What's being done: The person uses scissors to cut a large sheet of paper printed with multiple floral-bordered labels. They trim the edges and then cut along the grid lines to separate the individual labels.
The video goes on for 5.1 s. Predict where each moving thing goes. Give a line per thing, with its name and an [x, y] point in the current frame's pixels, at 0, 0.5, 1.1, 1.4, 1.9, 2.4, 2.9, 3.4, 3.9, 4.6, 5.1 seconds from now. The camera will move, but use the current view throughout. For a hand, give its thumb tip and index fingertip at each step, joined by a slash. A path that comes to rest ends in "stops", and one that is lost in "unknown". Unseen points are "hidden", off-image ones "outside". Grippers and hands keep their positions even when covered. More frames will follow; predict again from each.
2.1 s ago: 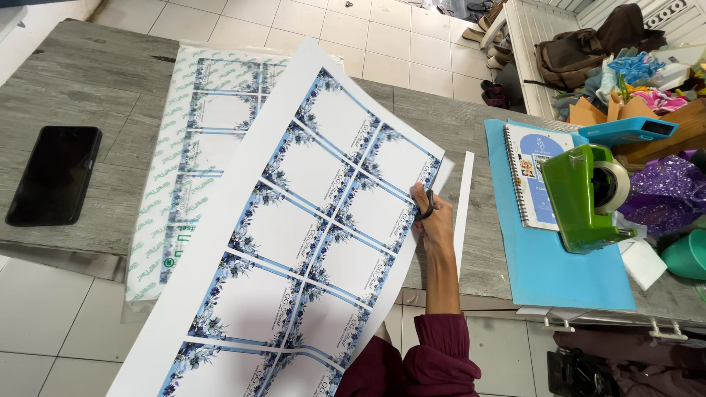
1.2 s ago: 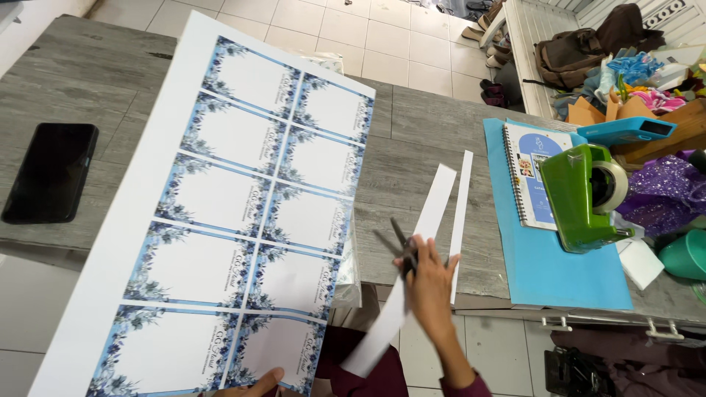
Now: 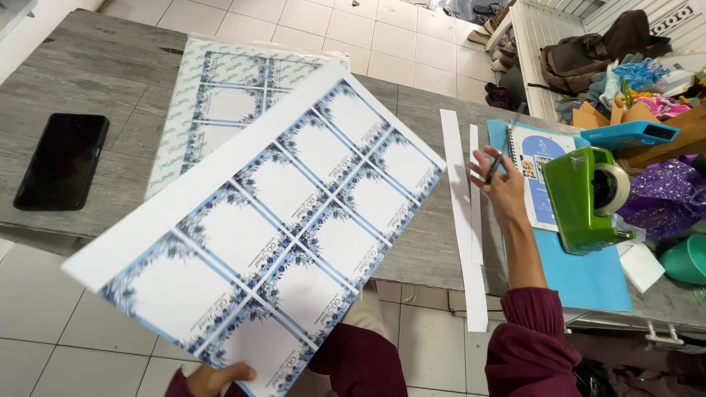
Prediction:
sheet of blue floral labels: [281, 226] [293, 225] [258, 205] [238, 217] [238, 216] [252, 206] [261, 200] [261, 197] [262, 196] [260, 197] [256, 197]
black-handled scissors: [495, 164] [448, 192] [412, 250] [393, 268] [403, 323] [371, 334] [374, 320] [375, 317] stops
left hand: [257, 375]/[258, 336] [176, 307]/[199, 273] [333, 310]/[341, 292] [355, 296]/[358, 316] [358, 299]/[361, 309] [358, 285]/[369, 303] [358, 283]/[366, 298] [359, 281]/[358, 283] [356, 288]/[359, 279] [360, 283]/[363, 287] [358, 281]/[367, 292]
right hand: [480, 166]/[484, 157] [443, 216]/[448, 201] [396, 269]/[411, 250] [375, 290]/[391, 268] [382, 343]/[384, 328] [351, 359]/[356, 339] [353, 342]/[358, 325] [353, 340]/[358, 321] [353, 339]/[358, 320] [354, 341]/[358, 321] [353, 334]/[359, 327]

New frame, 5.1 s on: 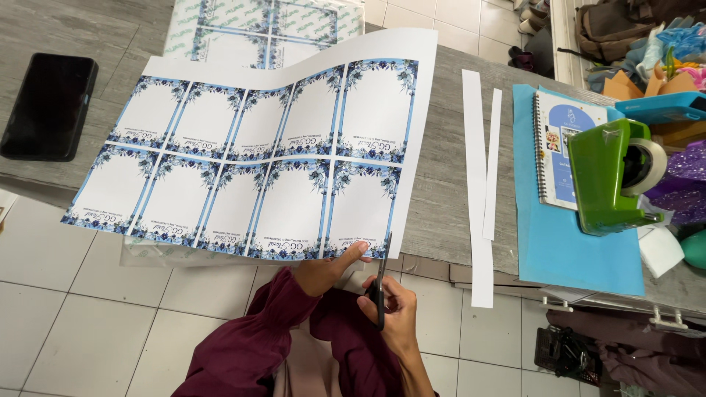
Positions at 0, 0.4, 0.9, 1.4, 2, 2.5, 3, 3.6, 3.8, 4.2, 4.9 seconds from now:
sheet of blue floral labels: [259, 154] [252, 158] [244, 158] [251, 167] [251, 168] [249, 170] [239, 171] [243, 169] [250, 164] [259, 161] [261, 161]
black-handled scissors: [381, 282] [378, 281] [378, 281] [384, 276] [384, 275] [386, 271] [386, 272] [387, 270] [388, 271] [392, 273] [395, 273]
left hand: [366, 250]/[374, 261] [351, 272]/[365, 252] [362, 253]/[358, 281] [366, 262]/[356, 286] [364, 264]/[354, 286] [366, 265]/[352, 287] [319, 266]/[334, 246] [313, 249]/[311, 290] [312, 253]/[319, 251] [316, 252]/[325, 284] [318, 249]/[327, 287]
right hand: [358, 303]/[364, 296] [358, 300]/[363, 299] [358, 300]/[365, 297] [362, 296]/[368, 296] [361, 295]/[366, 299] [362, 290]/[367, 293] [365, 288]/[370, 296] [369, 288]/[369, 292] [369, 289]/[369, 287] [371, 290]/[374, 290] [378, 295]/[375, 288]

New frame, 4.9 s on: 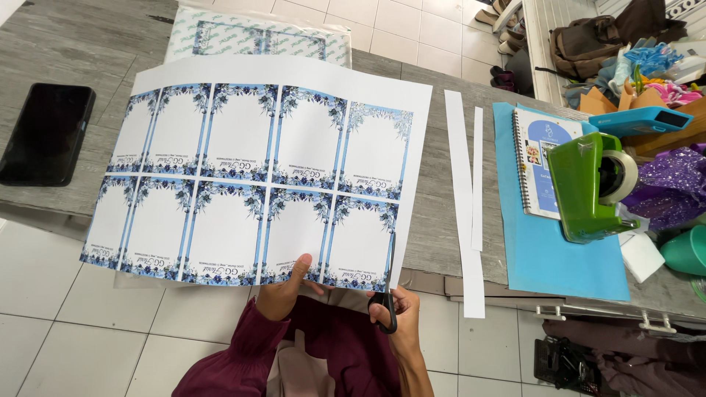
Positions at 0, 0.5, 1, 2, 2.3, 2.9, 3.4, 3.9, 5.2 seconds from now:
sheet of blue floral labels: [254, 181] [255, 182] [255, 182] [260, 182] [261, 184] [262, 186] [266, 190] [264, 192] [256, 217]
black-handled scissors: [387, 287] [390, 283] [388, 280] [391, 277] [391, 276] [393, 271] [398, 268] [400, 266] [401, 273]
left hand: [311, 265]/[321, 303] [309, 280]/[311, 257] [312, 275]/[315, 266] [307, 286]/[311, 263] [310, 275]/[318, 274] [314, 272]/[331, 303] [318, 277]/[328, 310] [317, 277]/[328, 311] [304, 317]/[314, 302]
right hand: [371, 309]/[368, 302] [373, 304]/[377, 309] [370, 300]/[374, 300] [382, 302]/[376, 299] [381, 299]/[379, 303] [382, 291]/[394, 304] [384, 285]/[400, 305] [387, 285]/[409, 301] [386, 289]/[392, 290]

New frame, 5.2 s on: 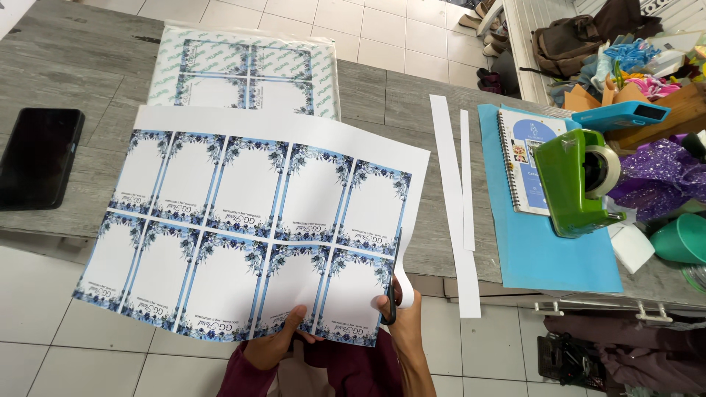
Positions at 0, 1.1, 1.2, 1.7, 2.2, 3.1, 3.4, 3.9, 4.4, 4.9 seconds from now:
sheet of blue floral labels: [248, 229] [251, 233] [251, 233] [254, 235] [254, 237] [259, 238] [262, 239] [263, 240] [263, 246] [262, 246]
black-handled scissors: [393, 278] [396, 269] [396, 269] [401, 268] [404, 266] [408, 265] [412, 264] [415, 266] [418, 263] [421, 258]
left hand: [301, 328]/[311, 312] [302, 328]/[316, 333] [297, 346]/[306, 317] [297, 352]/[306, 322] [298, 343]/[309, 336] [302, 328]/[321, 343] [303, 328]/[320, 363] [312, 340]/[316, 351] [302, 329]/[312, 361] [304, 330]/[315, 366]
right hand: [378, 295]/[386, 296] [383, 288]/[391, 298] [383, 287]/[392, 286] [392, 289]/[386, 283] [393, 286]/[387, 273] [398, 280]/[390, 281] [399, 277]/[396, 278] [393, 276]/[393, 270] [400, 274]/[403, 260] [404, 270]/[404, 279]

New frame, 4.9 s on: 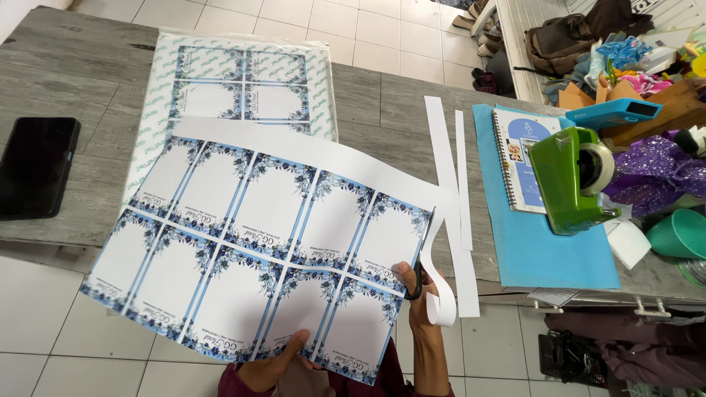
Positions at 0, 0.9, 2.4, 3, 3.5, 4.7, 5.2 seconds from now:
sheet of blue floral labels: [261, 249] [260, 247] [258, 240] [244, 224] [229, 225] [254, 218] [310, 237]
black-handled scissors: [419, 257] [420, 246] [418, 218] [412, 205] [446, 180] [498, 195] [458, 197]
curved white paper strip: [431, 270] [445, 295] [431, 278] [421, 224] [395, 223] [457, 213] [451, 216]
left hand: [305, 332]/[316, 367] [304, 328]/[319, 375] [307, 325]/[317, 348] [299, 331]/[315, 302] [299, 318]/[307, 301] [303, 323]/[297, 314] [279, 316]/[286, 301]
right hand: [403, 269]/[404, 279] [402, 257]/[409, 264] [406, 227]/[423, 250] [391, 210]/[411, 229] [433, 200]/[442, 189] [476, 219]/[499, 204] [457, 227]/[456, 196]

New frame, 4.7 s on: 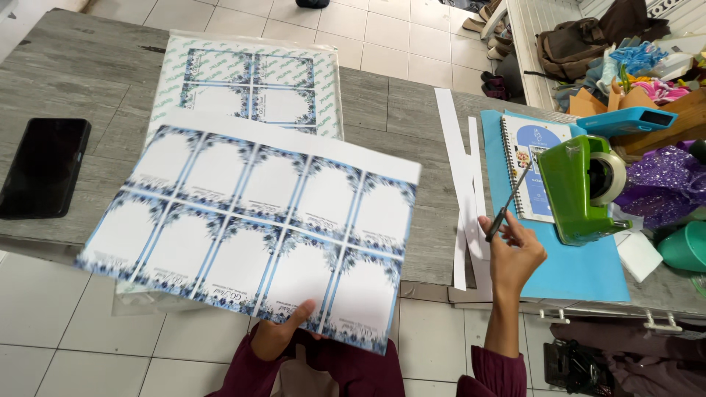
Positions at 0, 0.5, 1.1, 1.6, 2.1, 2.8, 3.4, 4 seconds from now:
sheet of blue floral labels: [259, 221] [314, 241] [292, 218] [294, 218] [285, 234] [300, 215] [264, 146] [256, 144]
black-handled scissors: [505, 204] [465, 205] [434, 258] [438, 224] [392, 153] [411, 147] [408, 292] [370, 329]
left hand: [306, 326]/[300, 318] [282, 320]/[289, 305] [297, 351]/[289, 338] [320, 332]/[331, 351] [290, 359]/[311, 375] [303, 344]/[317, 379] [299, 284]/[326, 299] [296, 279]/[326, 292]
right hand: [482, 227]/[506, 213] [463, 235]/[463, 204] [440, 281]/[440, 288] [415, 238]/[430, 226] [372, 174]/[385, 165] [391, 166]/[408, 150] [382, 308]/[396, 291] [352, 357]/[352, 335]

